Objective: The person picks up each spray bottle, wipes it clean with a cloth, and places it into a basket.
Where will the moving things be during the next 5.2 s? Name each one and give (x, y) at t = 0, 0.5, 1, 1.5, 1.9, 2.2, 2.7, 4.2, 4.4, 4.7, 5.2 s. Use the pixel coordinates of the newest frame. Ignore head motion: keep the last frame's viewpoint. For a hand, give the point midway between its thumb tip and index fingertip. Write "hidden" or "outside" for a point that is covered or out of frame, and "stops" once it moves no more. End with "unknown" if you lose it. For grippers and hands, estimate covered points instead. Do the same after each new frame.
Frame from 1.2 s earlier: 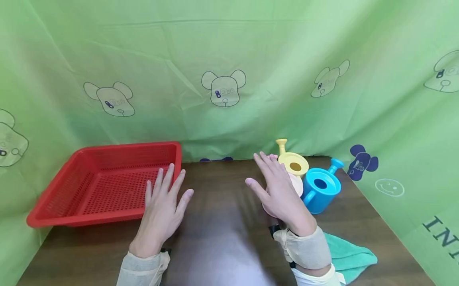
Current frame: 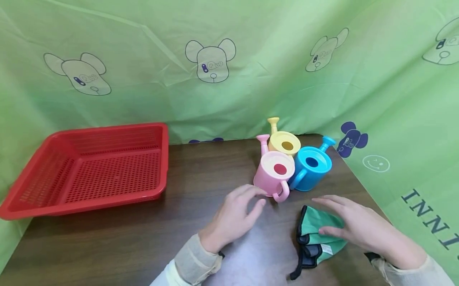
pink watering can: (273, 174) (273, 174) (273, 174) (273, 174) (273, 174) (264, 168) (262, 168) (191, 141) (188, 141) (178, 137) (181, 134)
green cloth with black trim: (319, 237) (319, 237) (313, 232) (311, 235) (308, 233) (305, 234) (307, 237) (258, 194) (250, 185) (242, 154) (237, 139)
left hand: (270, 198) (287, 201) (292, 202) (291, 203) (288, 201) (284, 199) (279, 195) (190, 154) (180, 156) (164, 157) (162, 158)
right hand: (320, 220) (327, 238) (320, 233) (322, 231) (311, 238) (310, 236) (315, 237) (277, 185) (269, 176) (254, 149) (244, 139)

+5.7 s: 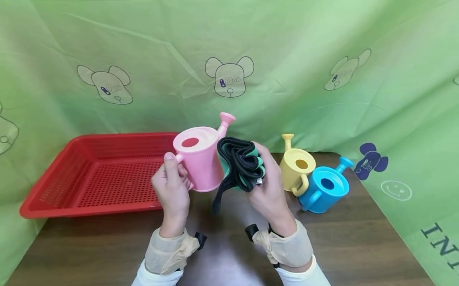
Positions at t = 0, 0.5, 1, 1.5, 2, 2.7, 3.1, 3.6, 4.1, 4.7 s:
pink watering can: (200, 157) (208, 147) (214, 139) (211, 138) (213, 137) (213, 138) (208, 138) (203, 140) (200, 142) (195, 144)
green cloth with black trim: (240, 164) (228, 171) (229, 168) (230, 165) (232, 165) (231, 165) (227, 166) (227, 168) (230, 169) (231, 173)
left hand: (181, 166) (198, 160) (203, 158) (202, 158) (209, 159) (207, 159) (202, 157) (193, 156) (185, 154) (176, 153)
right hand: (246, 157) (238, 165) (240, 161) (239, 159) (242, 158) (240, 162) (236, 161) (234, 162) (236, 162) (237, 167)

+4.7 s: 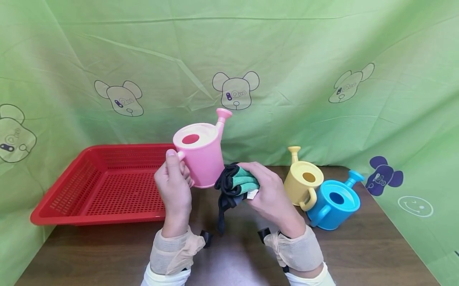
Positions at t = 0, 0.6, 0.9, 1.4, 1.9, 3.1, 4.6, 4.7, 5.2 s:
pink watering can: (201, 154) (208, 159) (211, 160) (212, 160) (207, 157) (198, 153) (213, 161) stops
green cloth with black trim: (236, 184) (255, 168) (254, 168) (251, 170) (245, 175) (242, 182) (258, 169) (258, 169) (255, 172)
left hand: (182, 164) (188, 165) (192, 167) (192, 167) (186, 167) (173, 168) (185, 172) stops
right hand: (242, 178) (263, 163) (262, 163) (257, 164) (252, 169) (248, 177) (263, 160) (262, 161) (258, 164)

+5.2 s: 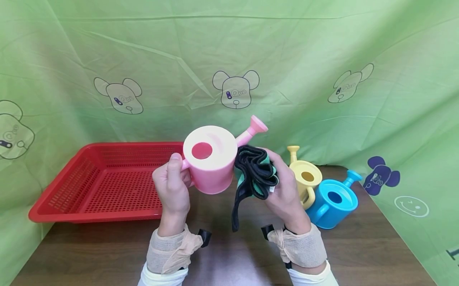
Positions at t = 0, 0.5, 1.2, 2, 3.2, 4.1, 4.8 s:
pink watering can: (211, 158) (207, 156) (204, 154) (204, 155) (225, 161) (224, 159) (218, 155)
green cloth with black trim: (255, 171) (249, 174) (247, 176) (244, 183) (287, 157) (275, 158) (264, 162)
left hand: (184, 171) (180, 169) (174, 167) (171, 169) (196, 173) (195, 171) (190, 170)
right hand: (258, 163) (252, 169) (250, 171) (247, 178) (294, 149) (281, 151) (269, 156)

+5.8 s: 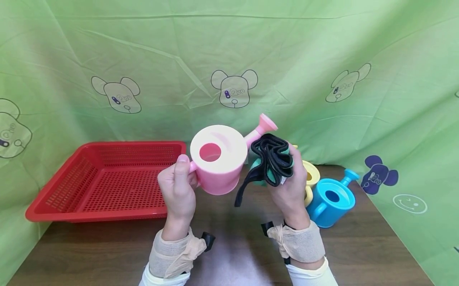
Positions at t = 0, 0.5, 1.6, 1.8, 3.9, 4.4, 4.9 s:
pink watering can: (218, 159) (217, 160) (207, 164) (207, 164) (212, 177) (211, 177) (207, 173)
green cloth with black trim: (271, 159) (279, 158) (297, 157) (296, 157) (277, 180) (269, 182) (263, 178)
left hand: (190, 173) (189, 174) (172, 169) (171, 168) (174, 168) (174, 168) (171, 166)
right hand: (277, 153) (284, 150) (296, 146) (294, 147) (279, 172) (269, 176) (262, 174)

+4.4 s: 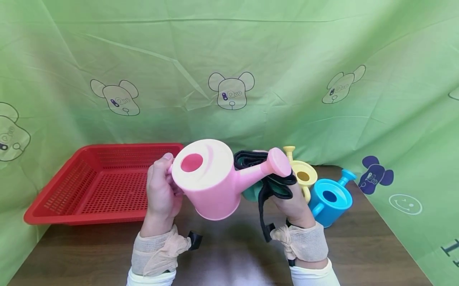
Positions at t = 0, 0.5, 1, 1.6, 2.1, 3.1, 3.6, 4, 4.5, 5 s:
pink watering can: (209, 178) (204, 174) (195, 161) (200, 161) (205, 162) (202, 167) (200, 170) (194, 168) (192, 165) (189, 159)
green cloth with black trim: (265, 183) (260, 179) (252, 176) (285, 156) (276, 158) (276, 161) (278, 161) (275, 160) (273, 161) (252, 170)
left hand: (171, 169) (168, 167) (159, 168) (172, 168) (174, 173) (171, 177) (165, 176) (158, 174) (155, 170) (155, 167)
right hand: (266, 176) (259, 174) (253, 169) (289, 151) (282, 148) (283, 150) (283, 149) (280, 150) (276, 151) (257, 162)

